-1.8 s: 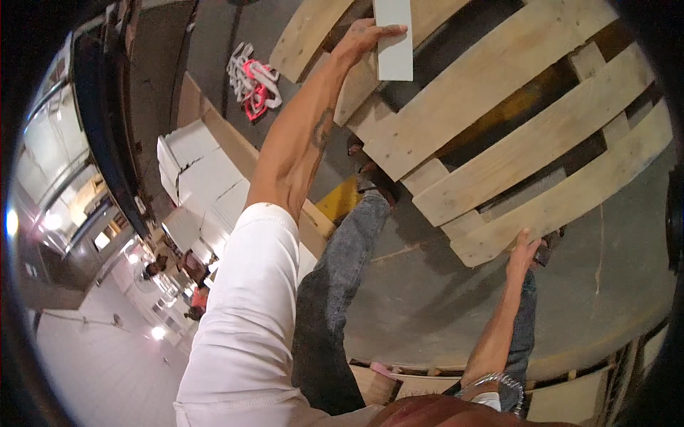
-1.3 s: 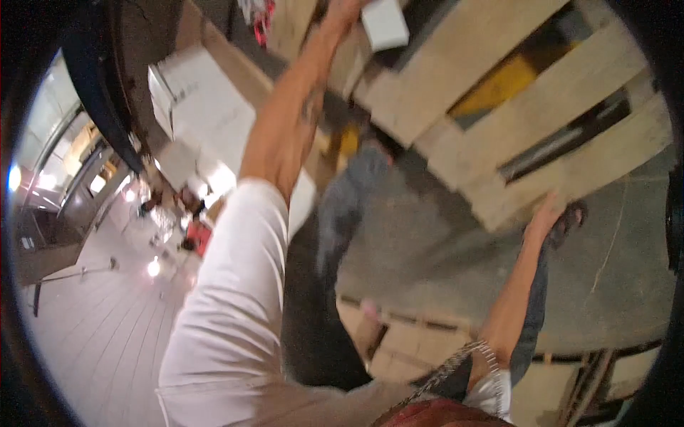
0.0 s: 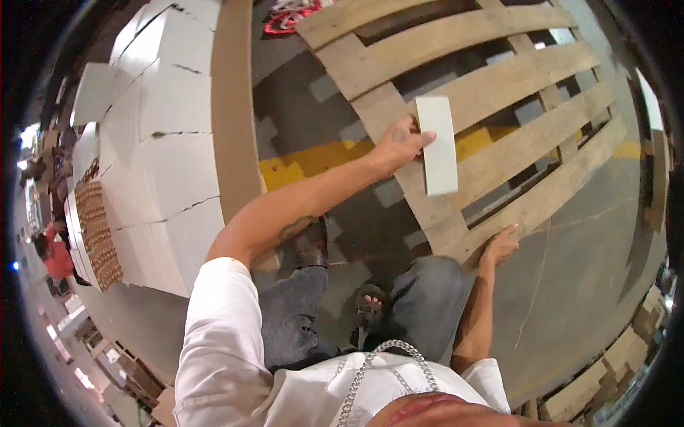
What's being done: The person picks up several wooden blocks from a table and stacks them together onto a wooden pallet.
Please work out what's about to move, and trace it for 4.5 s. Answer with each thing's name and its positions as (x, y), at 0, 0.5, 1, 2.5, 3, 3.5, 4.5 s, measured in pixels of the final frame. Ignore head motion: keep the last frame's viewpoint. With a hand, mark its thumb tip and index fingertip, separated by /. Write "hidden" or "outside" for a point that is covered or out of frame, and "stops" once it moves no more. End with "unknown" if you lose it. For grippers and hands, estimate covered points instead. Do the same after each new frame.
single white-faced wooden block: (437, 145) (357, 207) (397, 141) (385, 79) (217, 167) (221, 161) (221, 161)
pink strap: (291, 19) (291, 19) (291, 19) (291, 19) (291, 19) (291, 19) (324, 20)
left hand: (436, 130)/(428, 127) (366, 189)/(365, 183) (269, 293)/(276, 290) (219, 350)/(208, 334) (279, 306)/(267, 282) (342, 227)/(336, 216) (278, 180)/(280, 164)
right hand: (514, 224)/(510, 243) (403, 210)/(420, 169) (391, 153)/(411, 127) (382, 92)/(399, 70) (225, 172)/(235, 151) (274, 150)/(280, 147) (299, 59)/(301, 54)

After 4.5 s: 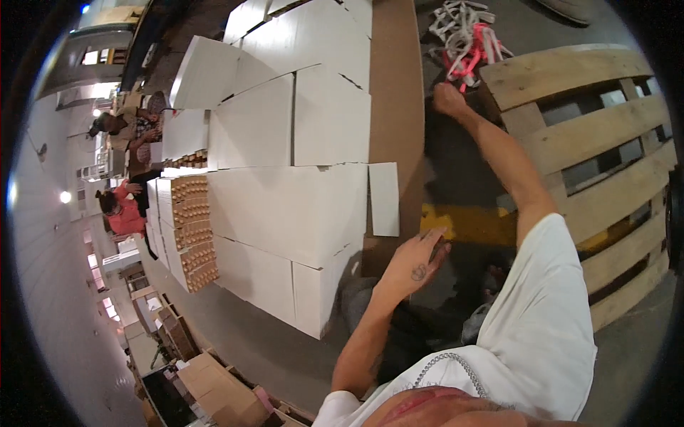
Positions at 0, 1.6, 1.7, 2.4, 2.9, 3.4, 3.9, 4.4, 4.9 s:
pink strap: (468, 62) (593, 360) (587, 367) (646, 182) (608, 161) (560, 161) (552, 178) stops
left hand: (442, 251)/(443, 234) (473, 298)/(465, 294) (472, 294)/(464, 291) (593, 233)/(581, 232) (498, 202)/(492, 202) (442, 241)/(440, 237) (418, 242)/(408, 231) (418, 322)/(413, 328) (383, 356)/(379, 353)

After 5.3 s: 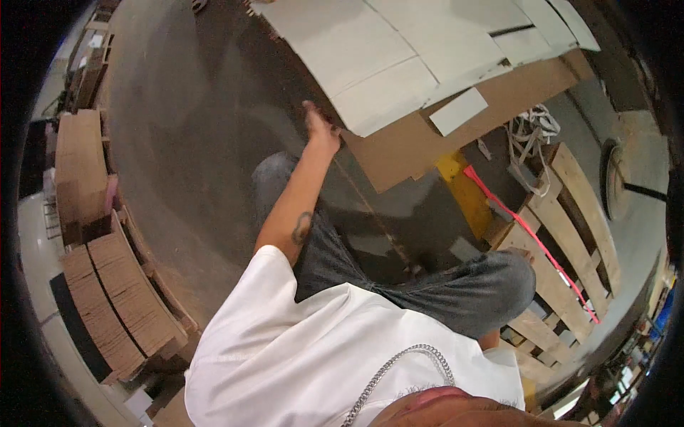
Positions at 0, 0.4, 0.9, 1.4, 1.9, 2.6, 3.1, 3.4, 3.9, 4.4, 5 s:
stack of white-faced wooden blocks: (385, 98) (385, 98) (388, 95) (381, 96) (378, 85) (379, 98) (379, 99) (385, 140) (405, 224) (404, 224) (407, 231)
left hand: (307, 102)/(324, 109) (318, 91)/(340, 95) (323, 94)/(334, 102) (324, 92)/(343, 91) (331, 95)/(339, 92) (324, 78)/(337, 89) (358, 79)/(370, 87) (356, 127)/(368, 122) (380, 246)/(394, 207) (372, 234)/(393, 192) (378, 234)/(392, 199)
right hand: (523, 258)/(531, 261) (525, 201)/(530, 197) (398, 94)/(413, 107) (386, 86)/(382, 97) (380, 91)/(379, 100) (402, 98)/(406, 110) (402, 95)/(396, 106) (404, 136)/(407, 124) (409, 251)/(449, 205) (404, 240)/(439, 216) (404, 250)/(440, 226)

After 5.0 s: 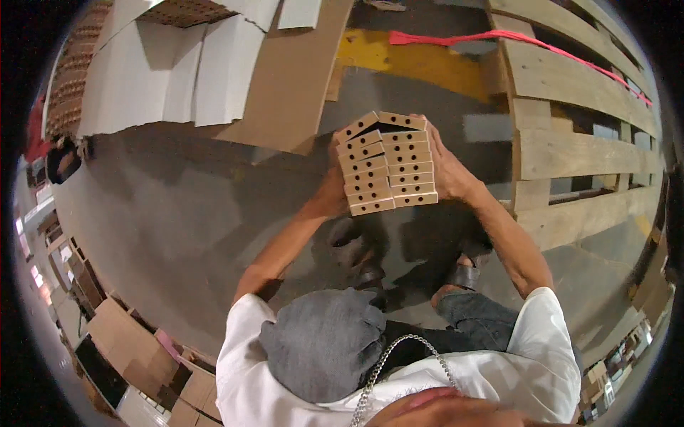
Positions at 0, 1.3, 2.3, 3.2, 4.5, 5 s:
stack of white-faced wooden blocks: (387, 163) (440, 251) (428, 255) (379, 194) (462, 164) (461, 151)
left hand: (362, 196)/(349, 144) (408, 219)/(426, 233) (408, 225)/(424, 237) (350, 219)/(342, 164) (428, 189)/(424, 127) (435, 186)/(424, 108)
right hand: (411, 186)/(422, 122) (446, 208)/(439, 227) (448, 220)/(428, 232) (398, 178)/(387, 158) (473, 190)/(489, 144) (467, 190)/(475, 142)

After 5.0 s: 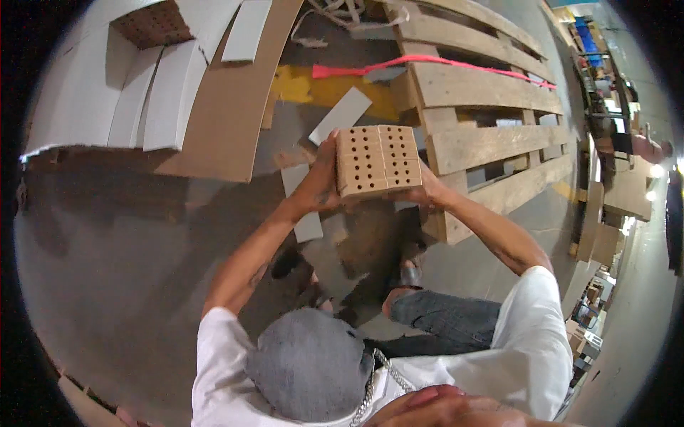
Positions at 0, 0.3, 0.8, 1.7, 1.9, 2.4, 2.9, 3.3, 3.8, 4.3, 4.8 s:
stack of white-faced wooden blocks: (377, 162) (437, 141) (479, 107) (474, 59) (471, 57) (475, 59) (465, 35) (478, 57) (481, 55) stops
left hand: (362, 192)/(341, 129) (435, 159)/(397, 95) (496, 91)/(470, 85) (474, 39)/(444, 49) (471, 43)/(452, 50) outside outside/(460, 9) (481, 19)/(468, 34) (477, 16)/(469, 33) outside/(435, 1) (448, 124)/(445, 132)
right hand: (388, 196)/(389, 152) (470, 163)/(445, 124) (504, 105)/(490, 102) (497, 44)/(480, 53) (493, 41)/(475, 49) (510, 103)/(495, 100) (495, 71)/(481, 75) (501, 90)/(491, 94) (502, 92)/(492, 91) (523, 114)/(510, 106) (531, 111)/(527, 108)

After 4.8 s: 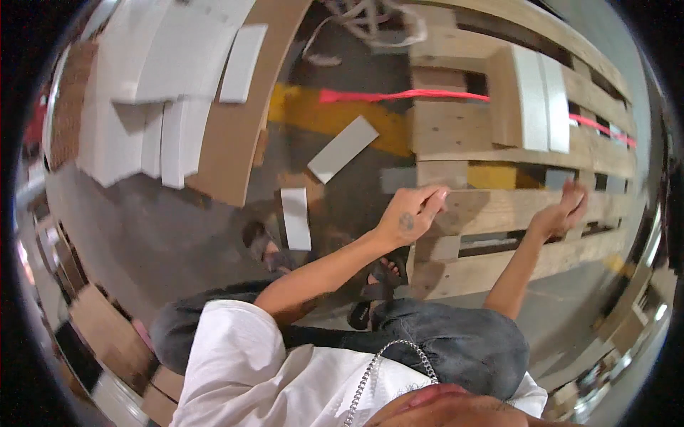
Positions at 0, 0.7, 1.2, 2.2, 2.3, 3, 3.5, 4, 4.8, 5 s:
wooden pallet: (518, 144) (518, 144) (518, 144) (518, 144) (518, 144) (518, 144) (518, 144) (514, 164) (533, 156) (533, 156)
stack of white-faced wooden blocks: (530, 100) (530, 100) (530, 100) (530, 100) (530, 100) (530, 100) (530, 100) (530, 100) (530, 100) (537, 80)
left hand: (443, 193)/(446, 196) (356, 200)/(357, 181) (241, 280)/(239, 280) (260, 277)/(267, 252) (260, 278)/(267, 253) (260, 277)/(267, 259) (288, 281)/(300, 269) (428, 217)/(422, 203) (503, 54)/(486, 58) (504, 48)/(493, 58)
right hand: (581, 194)/(581, 185) (425, 178)/(424, 158) (427, 179)/(427, 165) (433, 180)/(430, 168) (433, 180)/(430, 168) (430, 180)/(428, 170) (490, 268)/(511, 262) (489, 280)/(480, 264) (589, 121)/(571, 105) (577, 87)/(553, 73)

